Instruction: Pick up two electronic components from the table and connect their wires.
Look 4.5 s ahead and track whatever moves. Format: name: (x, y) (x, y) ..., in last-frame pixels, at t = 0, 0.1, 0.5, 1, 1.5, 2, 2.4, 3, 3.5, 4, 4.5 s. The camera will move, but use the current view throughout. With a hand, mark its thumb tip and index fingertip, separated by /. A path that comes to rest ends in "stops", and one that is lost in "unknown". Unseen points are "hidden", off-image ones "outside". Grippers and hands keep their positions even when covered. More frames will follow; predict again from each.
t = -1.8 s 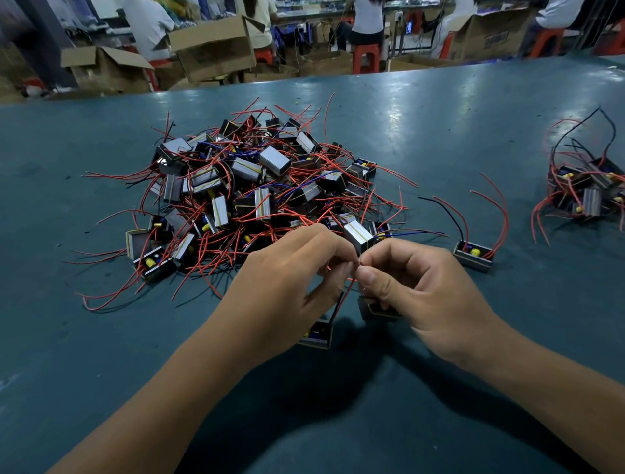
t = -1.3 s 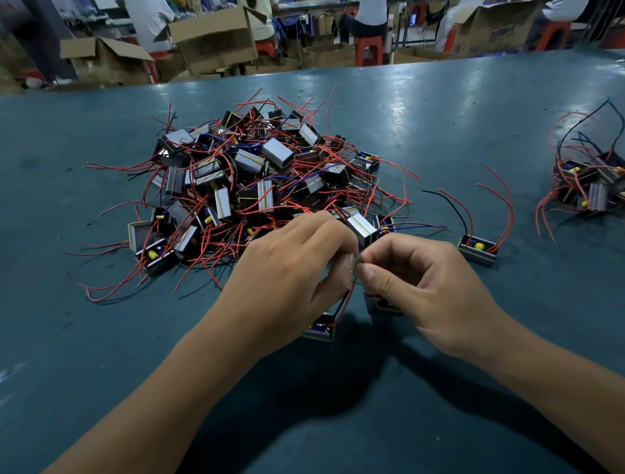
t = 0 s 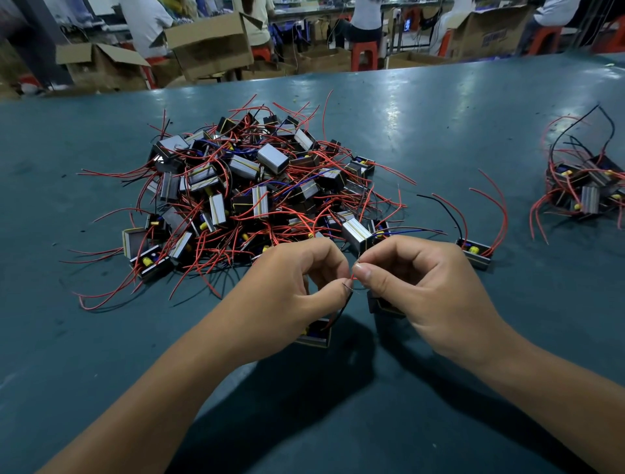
small metal-cased module with red and black wires: (385, 306) (386, 306) (383, 309) (382, 317) (375, 316) (380, 315) (387, 328) (391, 309) (391, 309) (391, 330) (389, 332)
left hand: (354, 281)/(347, 287) (354, 279)/(349, 283) (345, 262)/(351, 258) (350, 267)/(352, 269) (348, 278)/(342, 284) (343, 279)/(334, 302) (343, 289)/(350, 281) (348, 288)/(340, 293) (337, 295)/(336, 313) (346, 289)/(348, 276) (348, 278)/(340, 281)
right hand: (355, 270)/(358, 275) (358, 269)/(358, 273) (354, 280)/(353, 281) (353, 289)/(356, 291) (349, 296)/(349, 296) (347, 296)/(349, 300) (351, 298)/(353, 299) (348, 294)/(350, 297) (343, 300)/(345, 300) (350, 296)/(355, 299) (351, 295)/(353, 299)

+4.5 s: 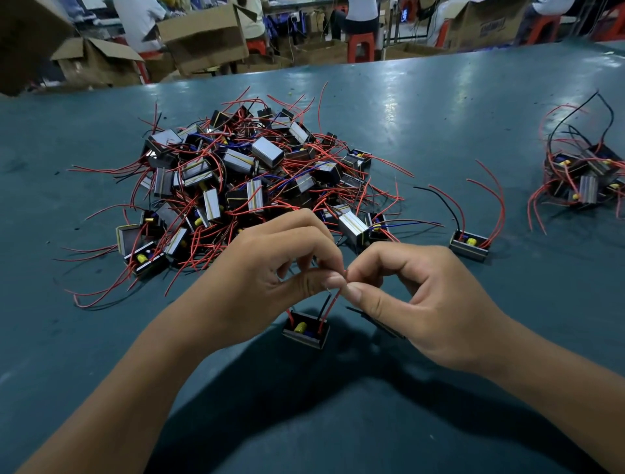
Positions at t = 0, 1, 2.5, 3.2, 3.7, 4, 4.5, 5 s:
small metal-cased module with red and black wires: (386, 324) (388, 321) (397, 291) (393, 325) (391, 317) (390, 293) (393, 309) (397, 308)
left hand: (344, 271)/(336, 275) (340, 274)/(340, 272) (350, 263)/(340, 280) (347, 267)/(347, 270) (358, 251)/(342, 263) (352, 255)/(340, 273) (334, 243)/(328, 265) (348, 269)/(344, 279)
right hand: (347, 288)/(349, 292) (348, 284)/(353, 290) (351, 278)/(356, 281) (351, 287)/(351, 291) (349, 275)/(352, 281) (350, 276)/(353, 281) (352, 270)/(360, 279) (353, 265)/(361, 272)

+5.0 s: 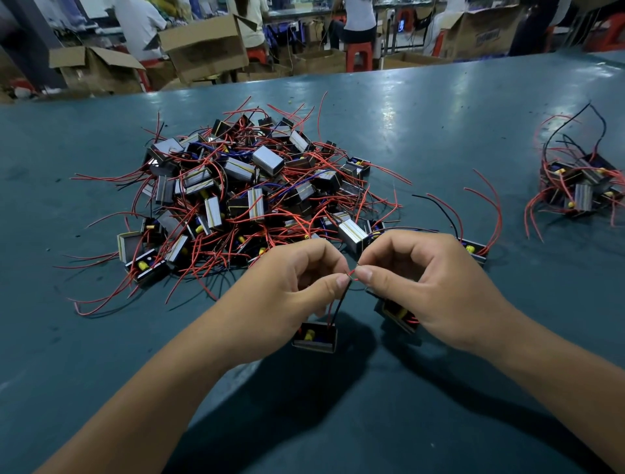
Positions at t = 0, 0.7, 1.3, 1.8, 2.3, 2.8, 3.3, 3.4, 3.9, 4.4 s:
small metal-cased module with red and black wires: (315, 337) (316, 329) (315, 328) (318, 319) (344, 341) (350, 328) (377, 281) (380, 278) (369, 261) (331, 263)
small metal-cased module with red and black wires: (397, 315) (394, 308) (396, 308) (399, 300) (378, 306) (373, 311) (404, 266) (406, 258) (401, 261) (377, 260)
left hand: (349, 276)/(344, 286) (350, 272)/(337, 273) (339, 275)/(333, 282) (339, 324)/(313, 304) (359, 316)/(341, 294) (351, 314)/(343, 315) (353, 290)/(364, 276) (361, 285)/(363, 267) (370, 275)/(368, 240) (378, 264)/(361, 260)
right hand: (354, 272)/(362, 279) (363, 266)/(368, 257) (361, 264)/(368, 264) (384, 314)/(403, 292) (354, 315)/(383, 294) (348, 326)/(383, 313) (375, 292)/(380, 272) (375, 277)/(378, 268) (388, 254)/(370, 254) (371, 263)/(366, 245)

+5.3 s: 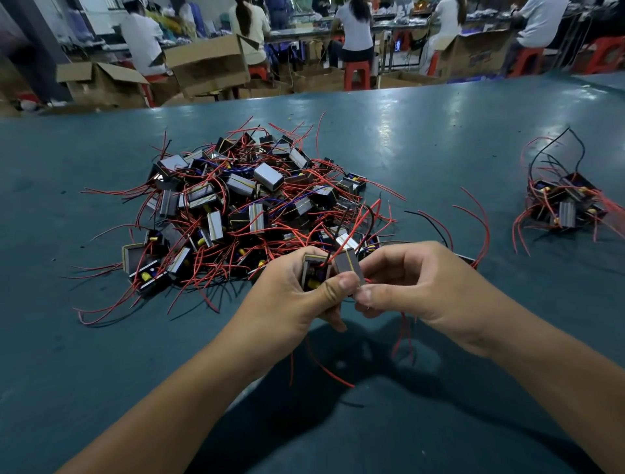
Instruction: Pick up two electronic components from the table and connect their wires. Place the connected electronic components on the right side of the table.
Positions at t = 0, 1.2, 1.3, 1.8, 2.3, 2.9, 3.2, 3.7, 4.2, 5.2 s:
small metal-cased module with red and black wires: (314, 273) (498, 161) (522, 157) (553, 180) (580, 199) stops
small metal-cased module with red and black wires: (348, 268) (524, 141) (544, 138) (570, 164) (592, 186) stops
metal-cased module with blue, brown, red and black wires: (348, 242) (348, 242) (348, 242) (348, 242) (353, 245) (363, 193) (336, 247) (311, 262) (315, 272) (282, 349)
small black module with yellow part and wires: (371, 250) (371, 250) (371, 250) (371, 250) (371, 250) (371, 250) (372, 250) (373, 250) (375, 246) (405, 300)
left hand: (353, 276)/(344, 282) (407, 206)/(401, 192) (374, 229)/(373, 212) (333, 240)/(341, 227) (310, 239)/(303, 245) (300, 221)/(297, 237) (353, 257)/(333, 242) (308, 263)/(313, 256) (310, 271)/(317, 268) (286, 329)/(287, 329)
right hand: (360, 301)/(351, 285) (489, 162)/(483, 168) (511, 160)/(508, 163) (547, 177)/(577, 164) (340, 225)/(354, 223) (363, 196)/(375, 200) (347, 259)/(343, 243) (399, 243)/(376, 237) (377, 259)/(368, 243) (379, 313)/(394, 288)

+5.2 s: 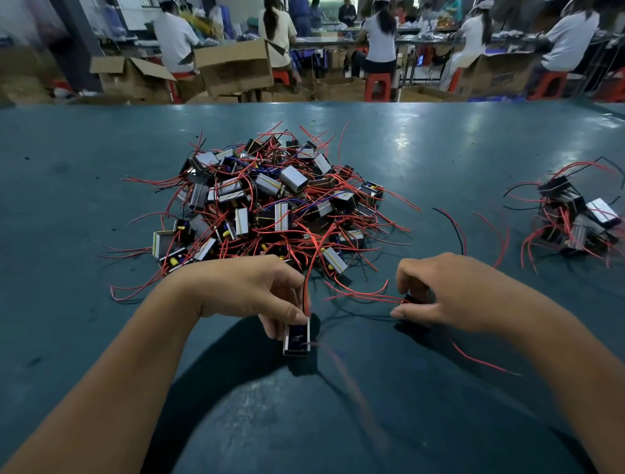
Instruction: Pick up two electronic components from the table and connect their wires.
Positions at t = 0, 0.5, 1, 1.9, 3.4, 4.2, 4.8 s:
metal-cased module with blue, brown, red and black wires: (297, 337) (304, 330) (302, 326) (297, 327) (288, 325) (292, 328) (291, 316)
small black module with yellow part and wires: (415, 303) (418, 311) (418, 311) (406, 326) (442, 324) (435, 330) (445, 327)
left hand: (302, 319)/(303, 320) (320, 322)/(330, 325) (305, 302)/(303, 300) (292, 330)/(299, 324) (322, 318)/(315, 313) (340, 330)/(351, 321) (332, 312)/(334, 296)
right hand: (389, 313)/(404, 291) (407, 254)/(413, 253) (454, 206)/(445, 215) (395, 296)/(409, 288) (398, 285)/(411, 283) (371, 293)/(370, 283) (431, 275)/(433, 280)

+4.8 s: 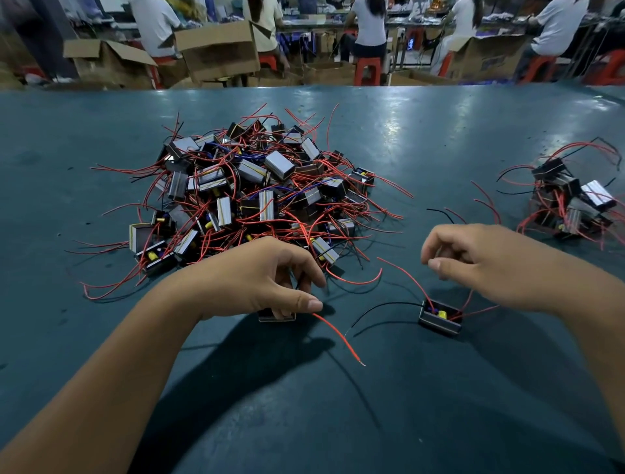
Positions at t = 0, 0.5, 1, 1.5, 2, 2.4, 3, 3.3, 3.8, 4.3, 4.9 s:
small black module with yellow part and wires: (440, 318) (431, 310) (421, 315) (427, 319) (425, 313) (426, 321) (420, 313) (417, 310) (403, 319) (394, 316) (392, 313)
left hand: (322, 306)/(324, 289) (286, 279)/(309, 284) (267, 245)/(283, 258) (364, 325)/(377, 344) (319, 238)/(323, 253) (339, 260)/(344, 254) (356, 271)/(356, 270) (335, 245)/(334, 252) (344, 251)/(338, 262) (347, 251)/(343, 264) (354, 252)/(349, 260)
right hand: (425, 264)/(428, 269) (407, 285)/(415, 287) (423, 322)/(416, 314) (409, 315)/(413, 307) (397, 330)/(377, 322) (393, 308)/(376, 312) (366, 312)/(359, 319) (370, 265)/(345, 258) (363, 252)/(365, 255) (359, 249)/(357, 247) (359, 246)/(357, 246)

